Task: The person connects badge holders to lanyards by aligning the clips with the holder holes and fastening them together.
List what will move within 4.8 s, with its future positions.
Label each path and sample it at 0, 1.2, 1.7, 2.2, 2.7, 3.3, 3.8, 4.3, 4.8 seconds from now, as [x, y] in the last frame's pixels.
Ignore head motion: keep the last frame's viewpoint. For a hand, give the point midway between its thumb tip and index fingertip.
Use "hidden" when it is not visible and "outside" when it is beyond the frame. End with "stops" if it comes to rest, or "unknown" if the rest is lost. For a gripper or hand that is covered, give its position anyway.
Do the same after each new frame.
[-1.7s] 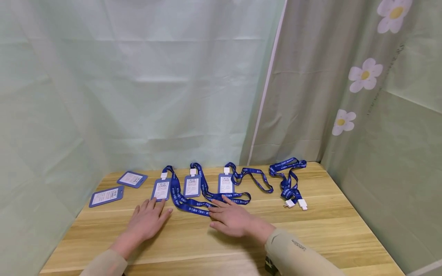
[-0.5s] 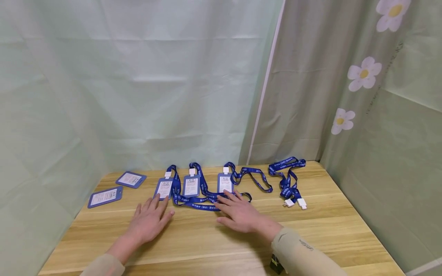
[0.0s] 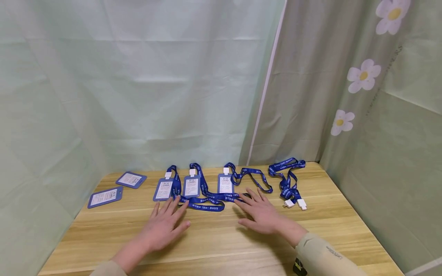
blue lanyard with white clip: [291, 184] [291, 184] [291, 184] [291, 184] [291, 184] [289, 185] [291, 181] [300, 165] [308, 153]
left hand: [181, 213] [242, 229] [260, 233] unknown
right hand: [229, 211] [283, 195] [296, 196] [297, 199] [295, 203] [288, 204] [298, 172] [317, 144] [338, 116]

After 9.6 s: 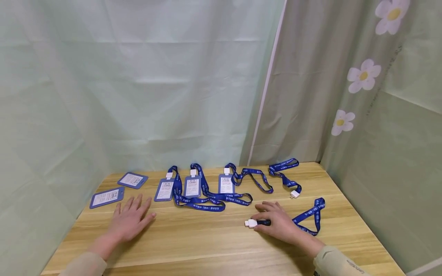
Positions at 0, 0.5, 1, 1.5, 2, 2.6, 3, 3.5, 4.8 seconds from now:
blue badge holder with white card: [107, 197] [107, 197] [107, 197] [109, 199] [114, 203] [128, 210] [138, 215] [153, 218] [178, 223]
left hand: [145, 207] [117, 202] [111, 202] [113, 204] [120, 210] [133, 221] [143, 229] [158, 234] [170, 224]

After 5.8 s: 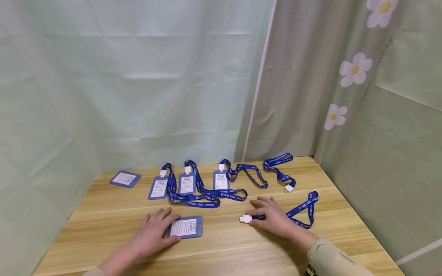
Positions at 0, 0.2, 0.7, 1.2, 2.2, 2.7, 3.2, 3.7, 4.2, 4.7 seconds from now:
blue lanyard with white clip: [303, 207] [303, 207] [303, 207] [301, 207] [296, 210] stops
blue badge holder with white card: [185, 228] [185, 227] [195, 228] [206, 227] [213, 226] [214, 226] [215, 227] [216, 227] hidden hidden
left hand: [173, 228] [171, 227] [181, 229] [191, 228] [194, 225] unknown
right hand: [240, 219] [240, 218] [240, 217] [239, 220] [234, 222] stops

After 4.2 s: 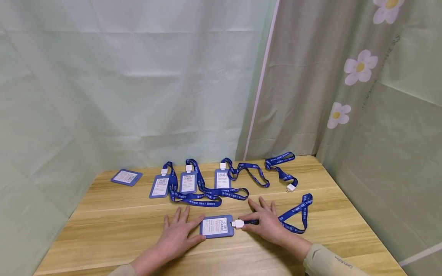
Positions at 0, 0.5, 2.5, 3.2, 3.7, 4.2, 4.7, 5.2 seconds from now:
blue lanyard with white clip: [296, 210] [296, 210] hidden [295, 210] [296, 209] [296, 210] [295, 210] [284, 214]
blue badge holder with white card: hidden hidden hidden hidden [217, 226] [217, 226] [214, 226] [203, 229]

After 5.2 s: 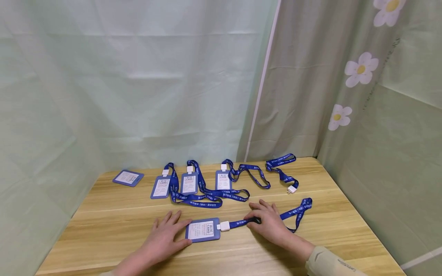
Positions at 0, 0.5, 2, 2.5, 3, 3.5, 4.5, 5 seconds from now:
blue lanyard with white clip: [285, 215] [265, 217] [237, 218] [218, 227] [192, 230] [173, 225] [171, 216] [158, 224]
blue badge holder with white card: [203, 230] [191, 232] [158, 232] [144, 230] [129, 226] [120, 224] [117, 221] [126, 210]
left hand: [184, 232] [173, 234] [144, 240] [130, 240] [114, 239] [110, 237] [109, 242] [122, 223]
right hand: [239, 223] [243, 213] [252, 225] unknown

